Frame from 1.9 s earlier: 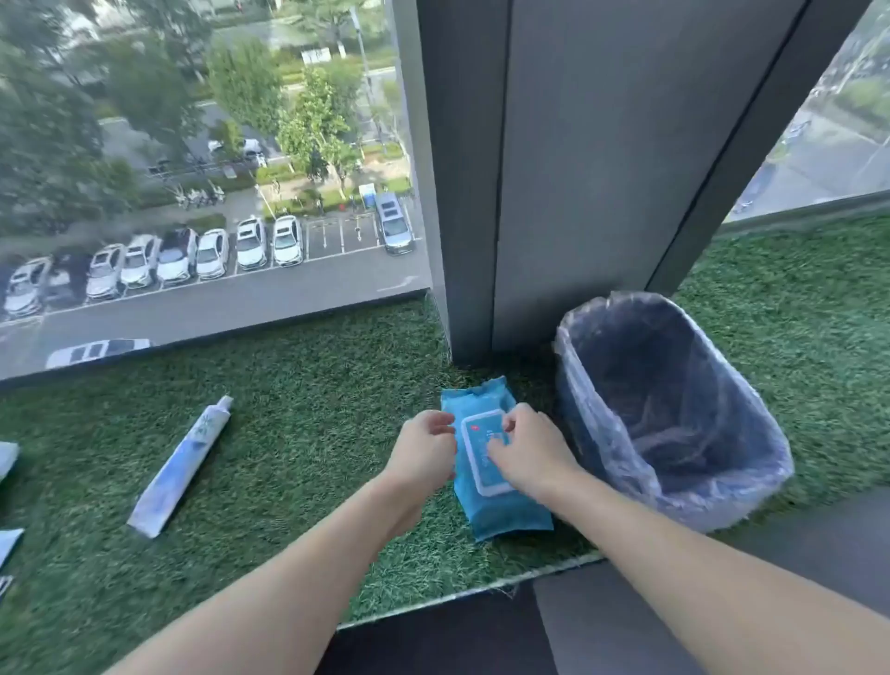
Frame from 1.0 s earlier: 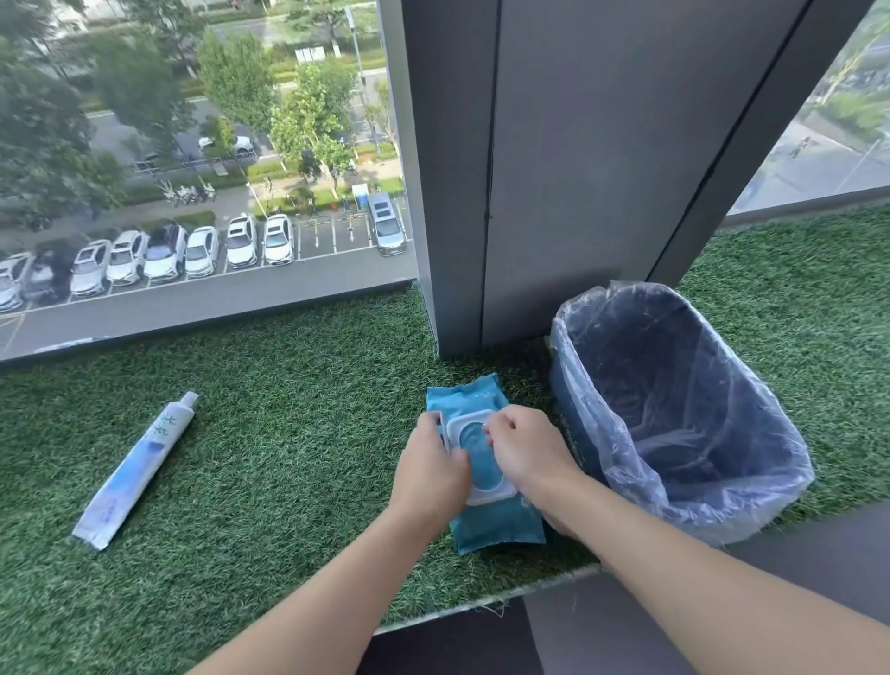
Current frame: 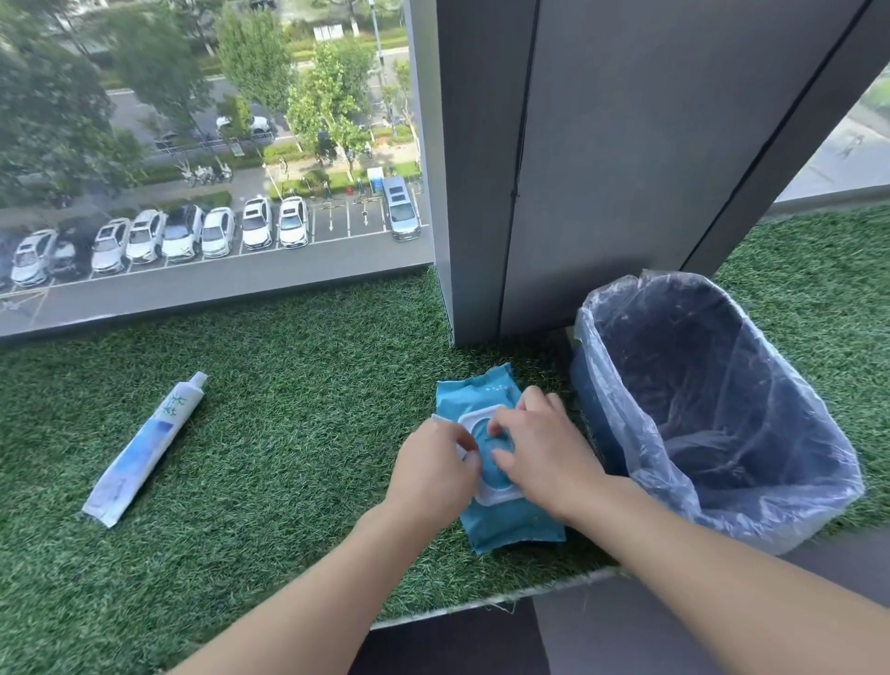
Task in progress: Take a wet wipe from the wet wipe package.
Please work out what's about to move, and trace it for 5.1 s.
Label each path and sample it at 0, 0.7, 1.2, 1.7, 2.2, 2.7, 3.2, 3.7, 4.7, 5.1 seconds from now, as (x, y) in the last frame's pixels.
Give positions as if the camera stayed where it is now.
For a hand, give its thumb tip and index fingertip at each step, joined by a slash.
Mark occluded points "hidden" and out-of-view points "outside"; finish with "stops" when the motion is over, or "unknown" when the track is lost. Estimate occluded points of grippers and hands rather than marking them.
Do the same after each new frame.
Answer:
blue wet wipe package: (496, 458) (498, 460) (499, 461) (499, 461) (499, 461) (501, 460) (515, 448) (504, 454) (500, 443) (656, 516)
white wet wipe: hidden hidden hidden hidden (501, 453) (510, 441) (510, 445) (557, 371) (570, 541) (866, 419)
left hand: (471, 448)/(475, 443) (468, 480)/(472, 439) (463, 471)/(501, 473) (460, 477)/(507, 477) (458, 474)/(496, 465) (461, 473)/(491, 455) (461, 464)/(489, 455) (451, 451)/(483, 427) (519, 485)/(510, 427) outside
right hand: (490, 442)/(488, 426) (505, 468)/(495, 456) (489, 447)/(494, 452) (482, 451)/(494, 444) (486, 454)/(511, 449) (523, 408)/(536, 428) (516, 399)/(517, 418) (607, 286)/(595, 288) (555, 426)/(552, 415) (840, 262)/outside

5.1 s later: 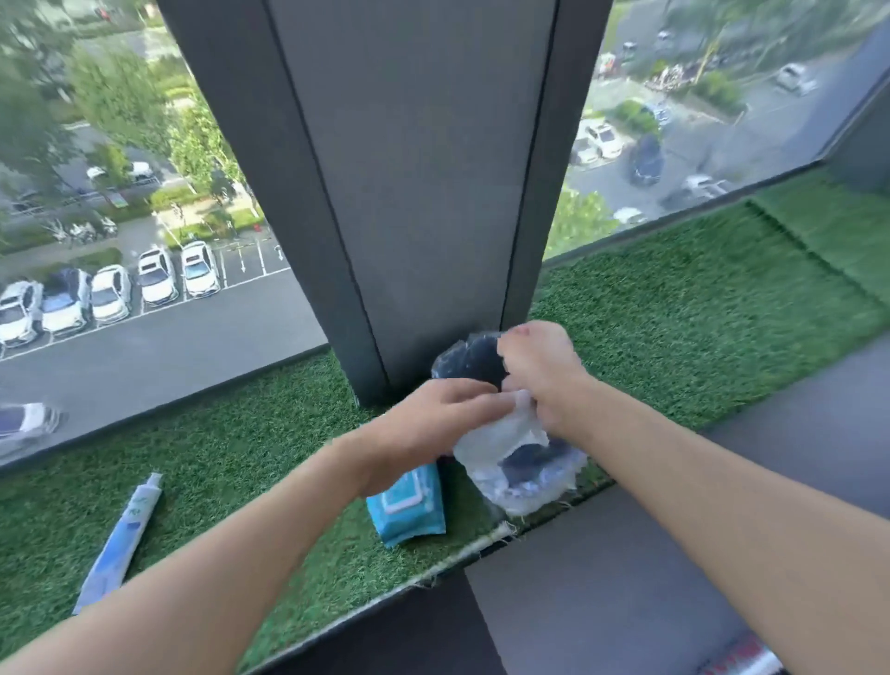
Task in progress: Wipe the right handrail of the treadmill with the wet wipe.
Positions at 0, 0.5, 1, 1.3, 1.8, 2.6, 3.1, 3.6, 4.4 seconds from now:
white wet wipe: (498, 434) hidden hidden hidden hidden hidden hidden hidden outside

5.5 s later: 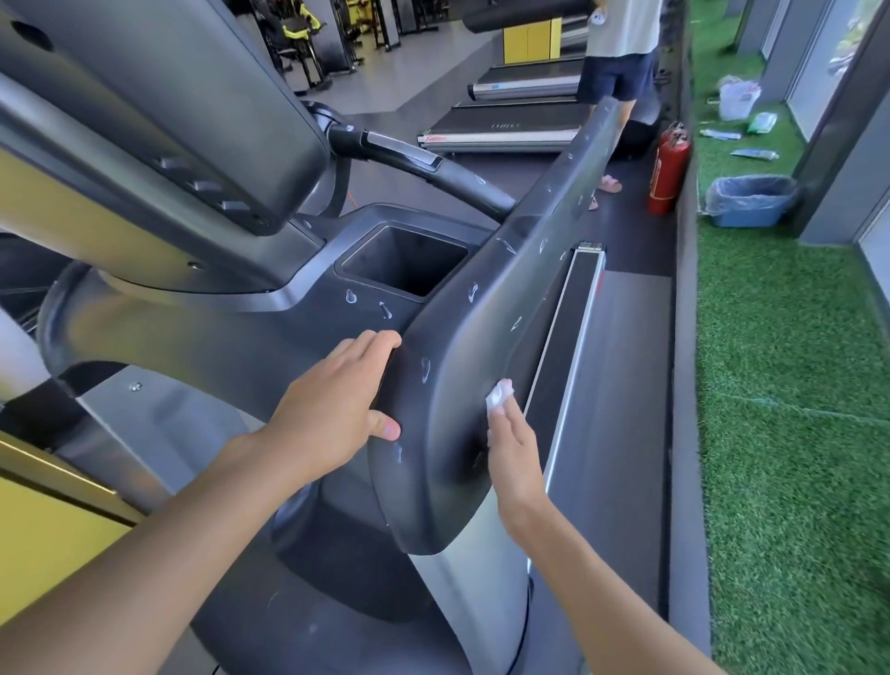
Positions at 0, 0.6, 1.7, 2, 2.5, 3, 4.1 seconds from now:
white wet wipe: (499, 397) (488, 413) (471, 490) (470, 486) (455, 488) (394, 504) (395, 447)
left hand: (400, 419)/(397, 345) (400, 417)/(398, 342) (396, 419)/(395, 349) (394, 418)/(394, 347) (386, 414)/(393, 336) (331, 415)/(389, 336) (334, 415)/(388, 338)
right hand: (495, 398)/(489, 388) (487, 420)/(500, 395) (431, 513)/(486, 459) (430, 515)/(484, 456) (408, 538)/(463, 465) (404, 571)/(385, 506) (421, 493)/(388, 443)

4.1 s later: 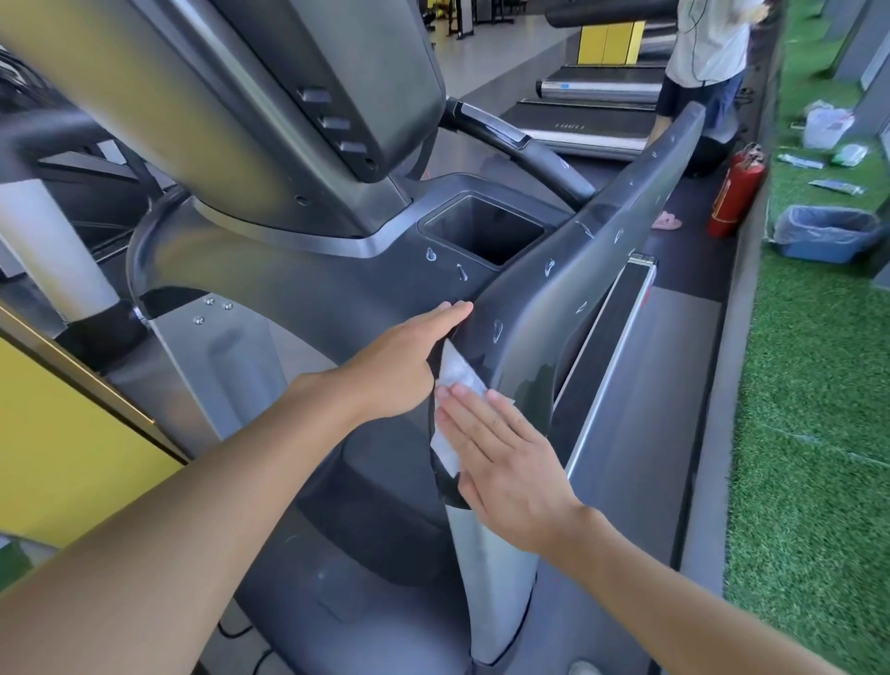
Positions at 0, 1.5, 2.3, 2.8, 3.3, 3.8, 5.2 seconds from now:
white wet wipe: (456, 399) (564, 371) (540, 343) (475, 375) (491, 308) (507, 301) (569, 332)
left hand: (404, 361)/(464, 297) (428, 319)/(470, 302) (413, 331)/(468, 293) (401, 341)/(449, 294) (400, 344)/(439, 284) (448, 313)/(480, 287) (506, 281)/(514, 282)
right hand: (475, 446)/(449, 395) (558, 357)/(538, 368) (516, 371)/(560, 328) (455, 439)/(464, 383) (468, 352)/(476, 308) (500, 346)/(491, 307) (554, 319)/(537, 324)

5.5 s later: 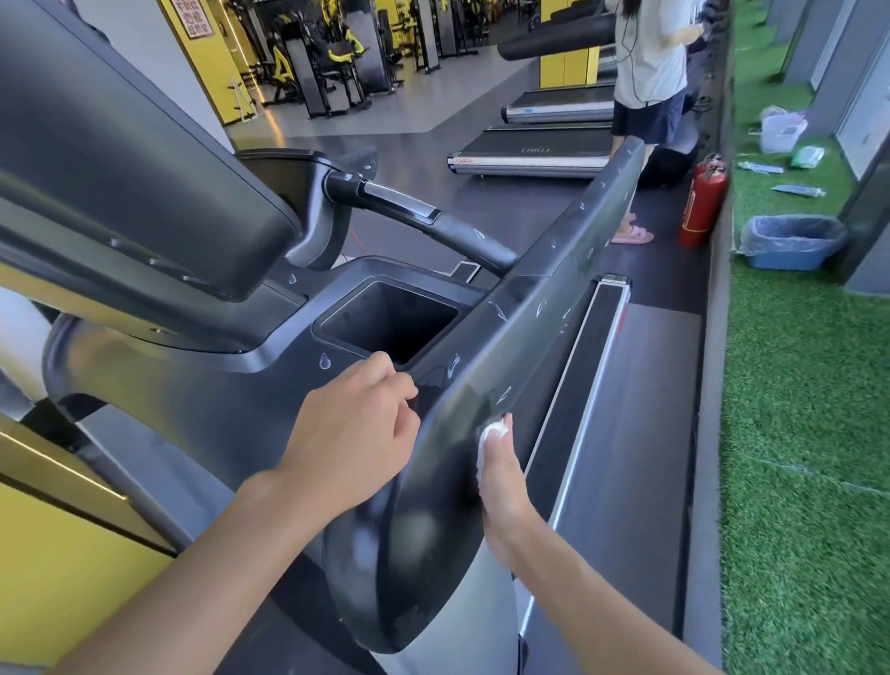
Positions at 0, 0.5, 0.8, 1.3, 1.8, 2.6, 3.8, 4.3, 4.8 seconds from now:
white wet wipe: (491, 440) (494, 418) (502, 388) (479, 380) (436, 368) (469, 333) (525, 367) (507, 340) (497, 295)
left hand: (391, 401)/(406, 399) (393, 408)/(406, 399) (395, 413)/(407, 397) (396, 413)/(406, 398) (379, 421)/(395, 408) (365, 401)/(382, 415) (439, 349)/(456, 350) (439, 349)/(457, 349) (430, 355)/(444, 356)
right hand: (484, 429)/(475, 419) (474, 414)/(471, 407) (479, 400)/(508, 367) (482, 435)/(473, 374) (454, 433)/(421, 382) (463, 369)/(456, 331) (499, 375)/(512, 351) (475, 371)/(507, 326) (488, 327)/(480, 305)

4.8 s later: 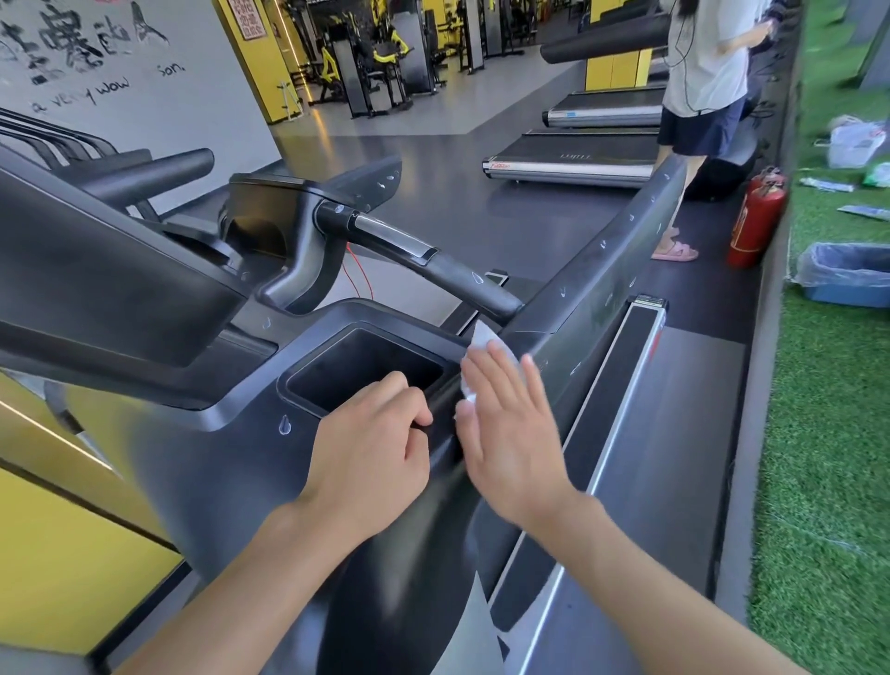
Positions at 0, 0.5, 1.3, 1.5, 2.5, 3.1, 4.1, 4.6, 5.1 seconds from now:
white wet wipe: (485, 358) (470, 375) (518, 431) (537, 421) (504, 343) (522, 336) (549, 397) (583, 363) (582, 355)
left hand: (397, 430)/(415, 430) (413, 412)/(418, 428) (458, 398)/(476, 382) (459, 397)/(474, 387) (461, 400)/(471, 402) (486, 357)/(497, 360) (526, 346)/(533, 329) (532, 347)/(529, 344) (530, 345)/(529, 344)
right hand: (470, 397)/(468, 364) (467, 421)/(453, 381) (489, 437)/(520, 405) (507, 412)/(498, 428) (486, 381)/(481, 352) (505, 381)/(504, 340) (531, 394)/(532, 392) (558, 367)/(558, 374) (564, 355)/(563, 359)

